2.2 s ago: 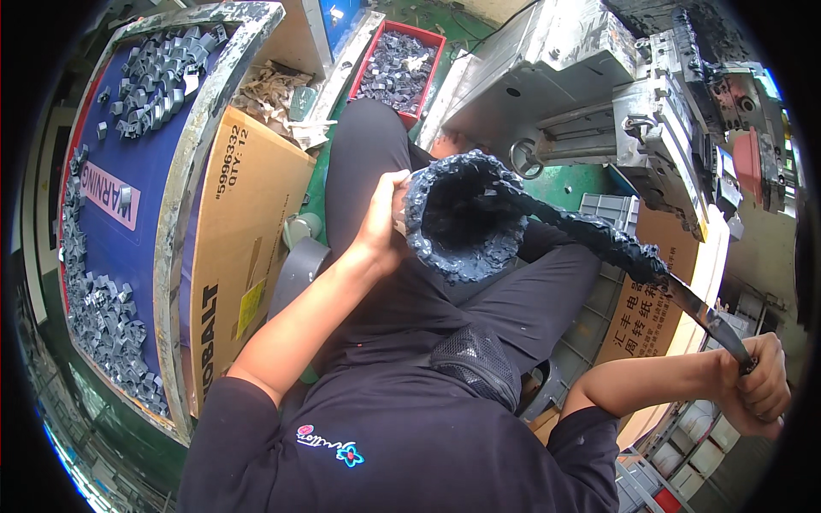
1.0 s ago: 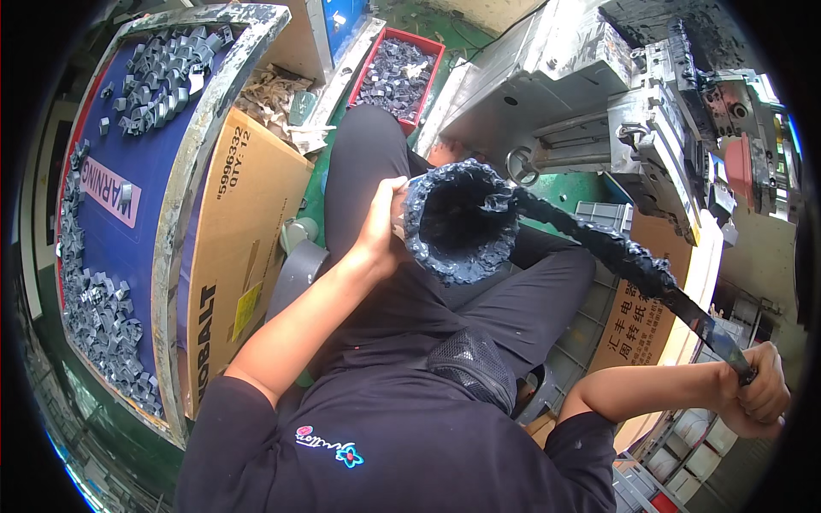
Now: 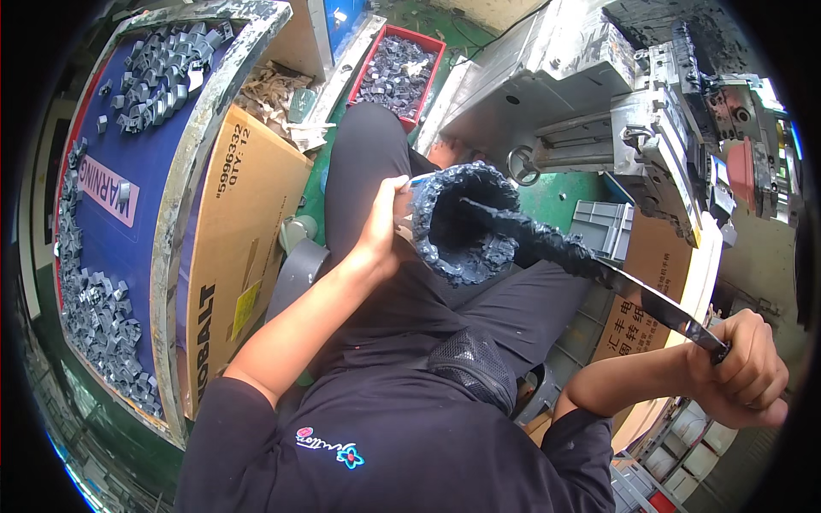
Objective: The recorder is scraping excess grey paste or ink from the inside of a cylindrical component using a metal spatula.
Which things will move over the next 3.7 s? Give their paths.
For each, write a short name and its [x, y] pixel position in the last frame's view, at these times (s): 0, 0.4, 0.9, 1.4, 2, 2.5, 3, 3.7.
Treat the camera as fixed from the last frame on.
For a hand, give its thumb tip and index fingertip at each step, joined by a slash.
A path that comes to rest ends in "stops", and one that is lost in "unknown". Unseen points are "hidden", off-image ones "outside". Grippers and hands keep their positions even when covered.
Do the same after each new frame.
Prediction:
ink-crusted cylindrical can: [462, 222] [461, 219] [468, 230] [463, 220] [472, 228] [484, 215] [477, 202] [477, 205]
long ink-coated metal spatula: [602, 271] [594, 279] [623, 283] [640, 283] [652, 281] [665, 279] [669, 273] [656, 275]
left hand: [405, 179]/[439, 189] [408, 177]/[443, 186] [408, 183]/[437, 195] [405, 178]/[437, 189] [409, 180]/[451, 186] [409, 173]/[469, 184] [409, 172]/[461, 180] [408, 171]/[461, 180]

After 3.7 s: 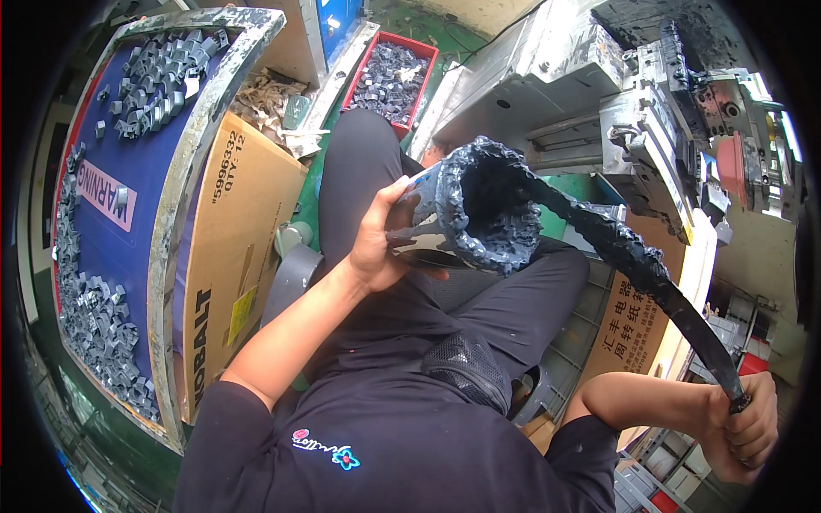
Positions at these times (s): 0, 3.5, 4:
ink-crusted cylindrical can: [467, 208] [464, 264] [458, 234]
long ink-coated metal spatula: [648, 273] [626, 283] [635, 290]
left hand: [398, 176]/[451, 184] [397, 209]/[448, 194] [387, 190]/[442, 199]

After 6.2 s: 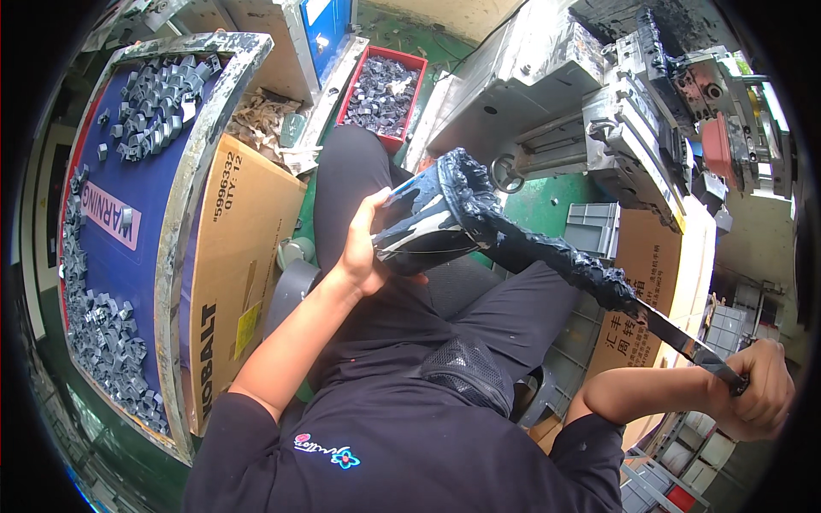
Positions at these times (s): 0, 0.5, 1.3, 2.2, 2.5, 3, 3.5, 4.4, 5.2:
ink-crusted cylindrical can: [436, 215] [436, 214] [437, 215] [446, 240] [445, 258] [447, 262] [446, 254] [442, 232] [439, 234]
long ink-coated metal spatula: [617, 292] [623, 295] [635, 297] [649, 290] [630, 283] [635, 284] [642, 281] [661, 286] [632, 314]
left hand: [380, 188]/[428, 199] [380, 189]/[427, 198] [377, 189]/[427, 198] [374, 200]/[422, 193] [379, 204]/[428, 194] [384, 217]/[426, 196] [382, 214]/[422, 195] [380, 197]/[417, 185] [384, 194]/[423, 188]

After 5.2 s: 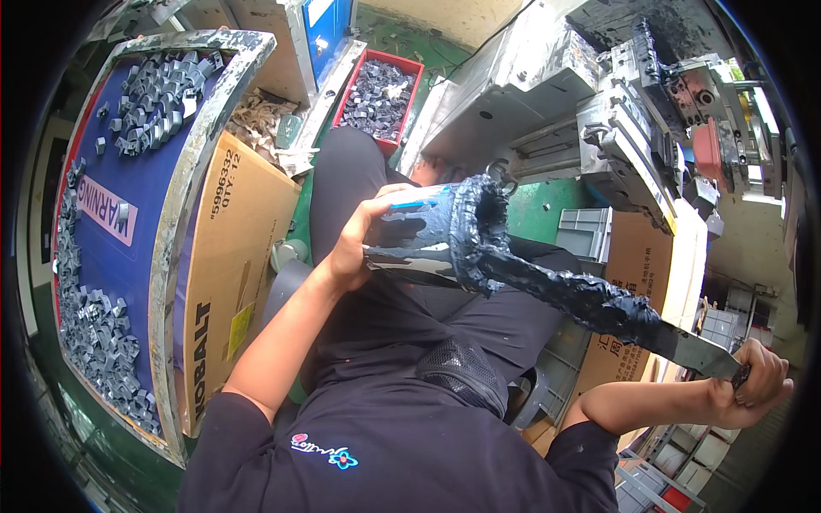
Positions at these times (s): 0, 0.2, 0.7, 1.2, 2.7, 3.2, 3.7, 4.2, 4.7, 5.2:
ink-crusted cylindrical can: [436, 235] [436, 236] [437, 248] [416, 264] [398, 244] [403, 249] [402, 255] [403, 261] [403, 260] [401, 267]
long ink-coated metal spatula: [625, 314] [624, 316] [621, 324] [617, 298] [631, 289] [612, 314] [585, 290] [582, 315] [590, 311] [575, 308]
left hand: [383, 194]/[420, 190] [386, 196]/[423, 194] [391, 199]/[430, 215] [364, 216]/[408, 233] [334, 213]/[388, 203] [336, 216]/[387, 204] [326, 219]/[373, 206] [330, 221]/[377, 207] [323, 218]/[363, 220] [322, 220]/[369, 221]

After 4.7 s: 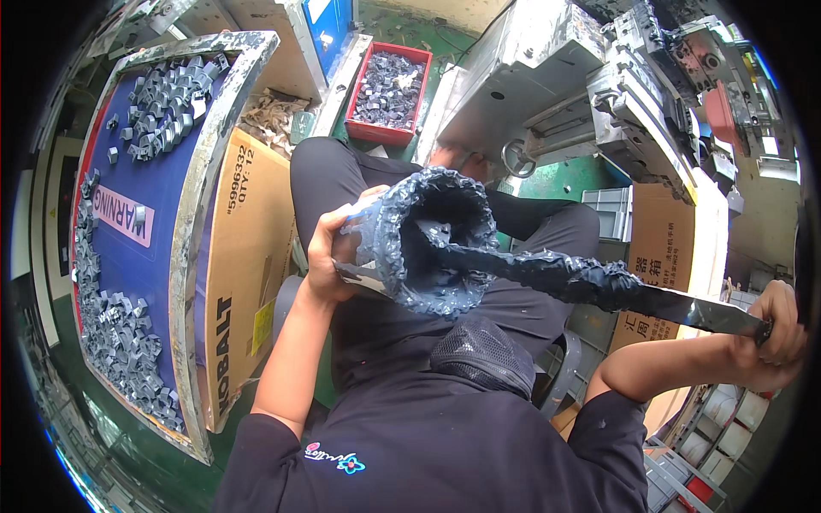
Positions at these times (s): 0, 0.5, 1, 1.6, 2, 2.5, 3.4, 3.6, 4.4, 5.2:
ink-crusted cylindrical can: [422, 241] [421, 248] [418, 250] [417, 248] [420, 230] [417, 236] [414, 243] [417, 225] [412, 240] [420, 229]
long ink-coated metal spatula: [616, 289] [601, 284] [596, 268] [623, 256] [594, 263] [549, 262] [522, 256] [536, 241] [535, 267] [534, 249]
left hand: [339, 203]/[379, 202] [338, 205]/[386, 203] [337, 205]/[383, 208] [336, 208]/[392, 181] [336, 189]/[399, 182] [339, 189]/[396, 179] [339, 195]/[394, 175] [345, 191]/[396, 172] [337, 200]/[381, 169] [346, 190]/[391, 169]

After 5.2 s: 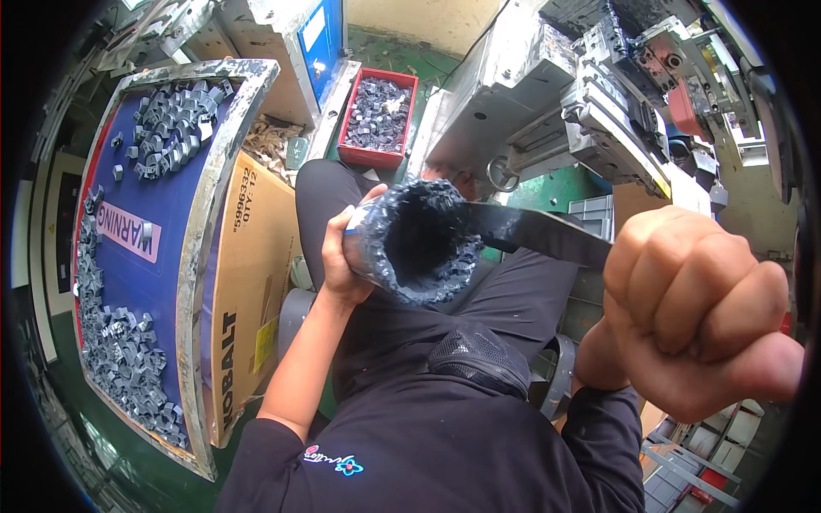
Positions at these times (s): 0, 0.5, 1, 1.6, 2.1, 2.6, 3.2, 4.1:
long ink-coated metal spatula: [503, 227] [521, 232] [484, 258] [557, 255] [508, 258] [509, 268] [514, 253] [546, 255]
right hand: [783, 365]/[703, 343] [788, 211]/[746, 267] [775, 187]/[707, 269] [784, 371]/[763, 377] [779, 364]/[716, 365] [787, 228]/[741, 283] unknown

